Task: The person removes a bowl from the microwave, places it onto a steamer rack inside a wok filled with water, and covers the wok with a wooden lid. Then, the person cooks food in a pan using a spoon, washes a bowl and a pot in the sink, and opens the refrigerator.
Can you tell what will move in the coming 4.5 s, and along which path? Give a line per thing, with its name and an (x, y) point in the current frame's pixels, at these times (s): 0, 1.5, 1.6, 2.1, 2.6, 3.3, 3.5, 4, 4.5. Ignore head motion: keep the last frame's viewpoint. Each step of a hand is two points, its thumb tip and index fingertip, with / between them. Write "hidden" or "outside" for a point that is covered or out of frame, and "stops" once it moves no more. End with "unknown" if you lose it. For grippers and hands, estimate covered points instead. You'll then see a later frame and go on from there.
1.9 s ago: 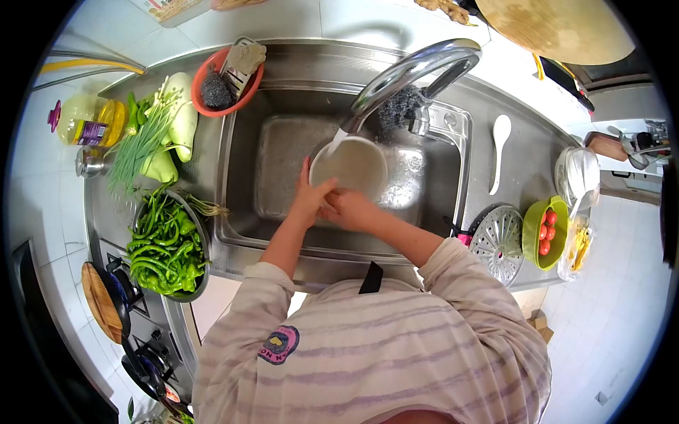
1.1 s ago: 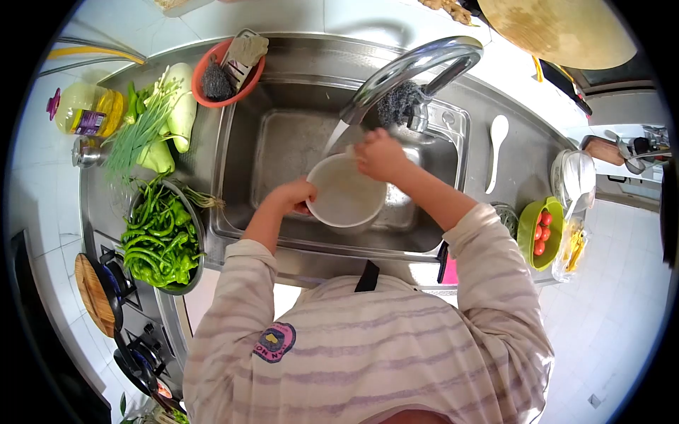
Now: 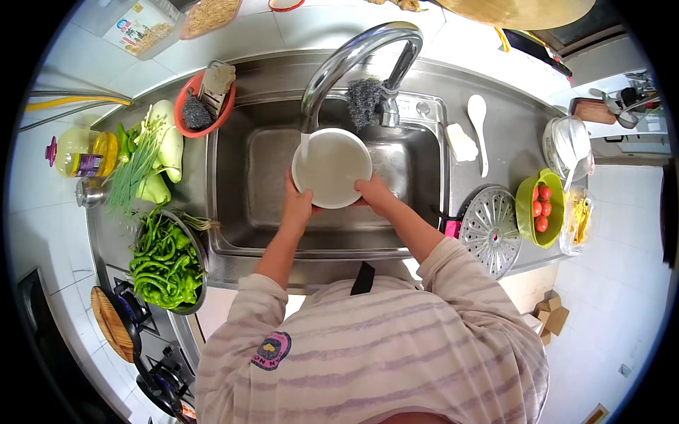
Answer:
metal inner pot: (331, 167) (335, 185) (340, 180) (331, 189) (315, 184) (371, 196) (390, 198) (507, 236) (509, 247)
chrome faucet lever: (414, 124) (414, 124) (414, 124) (414, 124) (418, 109) (412, 117) stops
left hand: (310, 192)/(298, 169) (340, 202)/(343, 192) (322, 185)/(323, 165) (313, 208)/(310, 193) (284, 200)/(293, 178) (343, 234)/(317, 177) (368, 229)/(338, 164) (479, 254)/(511, 202) (483, 253)/(509, 217)
right hand: (351, 183)/(354, 167) (362, 186)/(366, 162) (364, 185)/(366, 163) (370, 181)/(375, 163) (432, 94)/(436, 93) (394, 210)/(403, 170) (407, 222)/(425, 179) (499, 272)/(527, 243) (503, 279)/(531, 256)

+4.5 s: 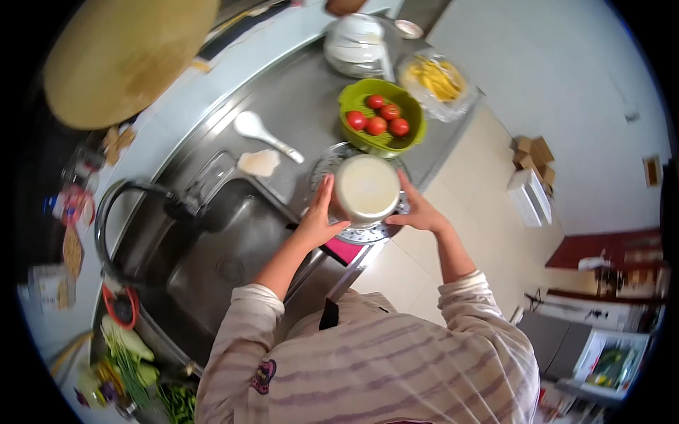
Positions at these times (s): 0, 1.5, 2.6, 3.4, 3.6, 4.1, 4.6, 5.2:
metal inner pot: (367, 190) (343, 192) (343, 192) (343, 192) hidden hidden hidden hidden
left hand: (345, 223)/(328, 176) (179, 282)/(171, 276) (239, 317)/(222, 295) (349, 397)/(348, 392) (362, 414)/(364, 408) outside outside outside
right hand: (389, 220)/(401, 170) (180, 293)/(181, 284) (232, 265)/(218, 259) (260, 356)/(246, 358) (288, 413)/(284, 412) outside outside outside

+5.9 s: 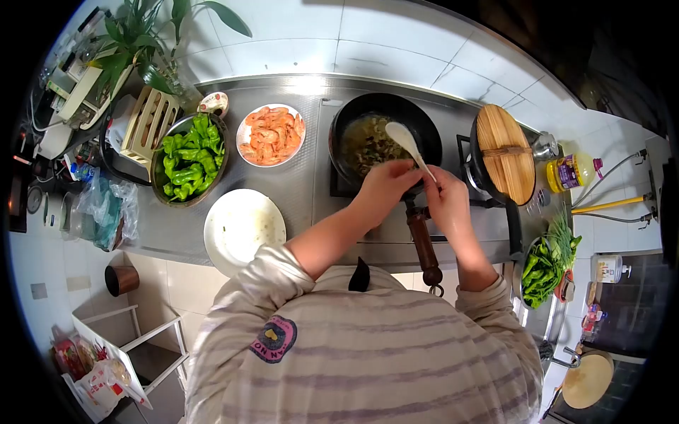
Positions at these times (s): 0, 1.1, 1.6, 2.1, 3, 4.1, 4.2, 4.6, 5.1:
small white spoon: (408, 147) (401, 127) (381, 159) (411, 126) (378, 130) (383, 126) (384, 125) (388, 125) (378, 142)
left hand: (419, 176)/(419, 181) (377, 233)/(378, 230) (372, 238)/(374, 234) stops
right hand: (429, 176)/(426, 169) (416, 134)/(418, 135) (403, 161)/(404, 162) (426, 134)/(427, 135) (399, 134)/(400, 134) (401, 127)/(403, 130) (402, 130)/(403, 133) (402, 132)/(403, 133) (398, 144)/(400, 145)

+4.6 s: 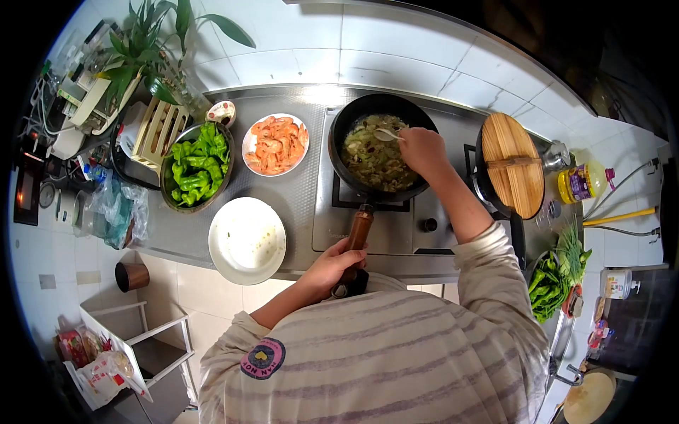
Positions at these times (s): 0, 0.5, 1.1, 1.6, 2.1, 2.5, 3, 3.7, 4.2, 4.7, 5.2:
small white spoon: (388, 136) (376, 154) (399, 118) (393, 124) (403, 131) (427, 132) (467, 115) (434, 132) (429, 129) (414, 127) (445, 107)
large white bowl: (247, 241) (247, 241) (247, 241) (247, 241) (246, 242) (241, 226) (392, 113) (429, 101) (421, 91) (415, 93) (409, 92)
left hand: (362, 252)/(368, 247) (363, 252)/(368, 247) (363, 251)/(368, 246) (324, 259)/(333, 250) (258, 271)/(267, 268) (250, 268)/(240, 255) (345, 154)/(336, 101) (373, 120)/(381, 69) (366, 113)/(373, 63) (358, 108)/(371, 61) (355, 110)/(367, 65)
right hand: (401, 144)/(402, 145) (395, 157)/(398, 158) (409, 124)/(414, 130) (414, 128)/(413, 125) (425, 134)/(425, 131) (449, 146)/(449, 141) (481, 145)/(484, 135) (455, 158)/(451, 145) (454, 156)/(450, 143) (442, 150)/(436, 137) (456, 138)/(458, 129)

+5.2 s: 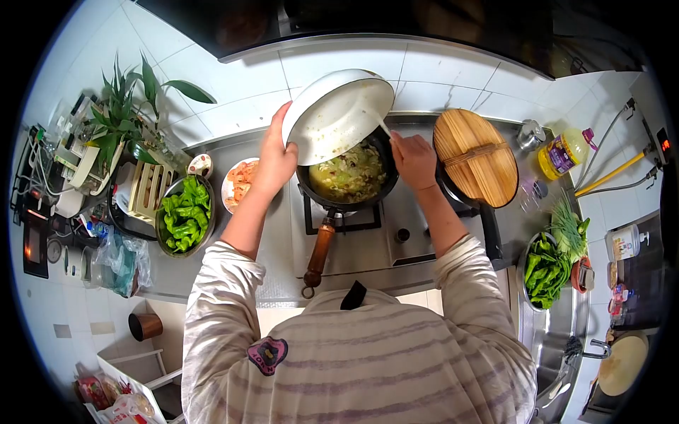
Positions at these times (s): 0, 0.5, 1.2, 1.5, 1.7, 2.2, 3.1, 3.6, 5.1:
small white spoon: (378, 120) (368, 140) (341, 135) (344, 143) (335, 136) (355, 155) (337, 155) (347, 148) hidden
large white bowl: (337, 117) (336, 115) (340, 116) (339, 119) (341, 122) (331, 122) (327, 121) (320, 115) (315, 124)
left hand: (289, 146)/(289, 105) (294, 148)/(288, 109) (294, 148)/(288, 110) (292, 150)/(288, 111) (292, 148)/(290, 109) (286, 150)/(283, 113) (280, 146)/(280, 110) (276, 140)/(275, 106) (279, 136)/(276, 107)
right hand: (395, 147)/(394, 137) (384, 163)/(381, 152) (366, 156)/(360, 144) (374, 161)/(364, 150) (368, 152)/(357, 141) (391, 169)/(378, 156) (371, 164)/(357, 154) (380, 158)/(371, 148) (372, 154)/(369, 145)

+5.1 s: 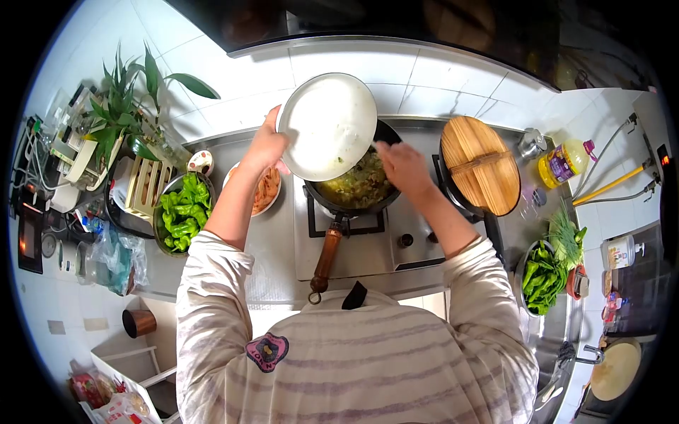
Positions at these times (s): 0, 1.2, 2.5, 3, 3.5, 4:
small white spoon: hidden (361, 153) (391, 143) (361, 147) (257, 255) (261, 275)
large white bowl: (327, 126) (325, 118) (242, 251) (248, 267) stops
left hand: (290, 137)/(287, 107) (279, 133)/(284, 96) (228, 287)/(229, 272) (240, 301)/(245, 288) (243, 295)/(242, 283) (270, 372)/(264, 365)
right hand: (383, 159)/(380, 150) (389, 168)/(379, 157) (403, 152)/(405, 154) (374, 156)/(379, 158) (262, 246)/(264, 243) (251, 262)/(244, 257)

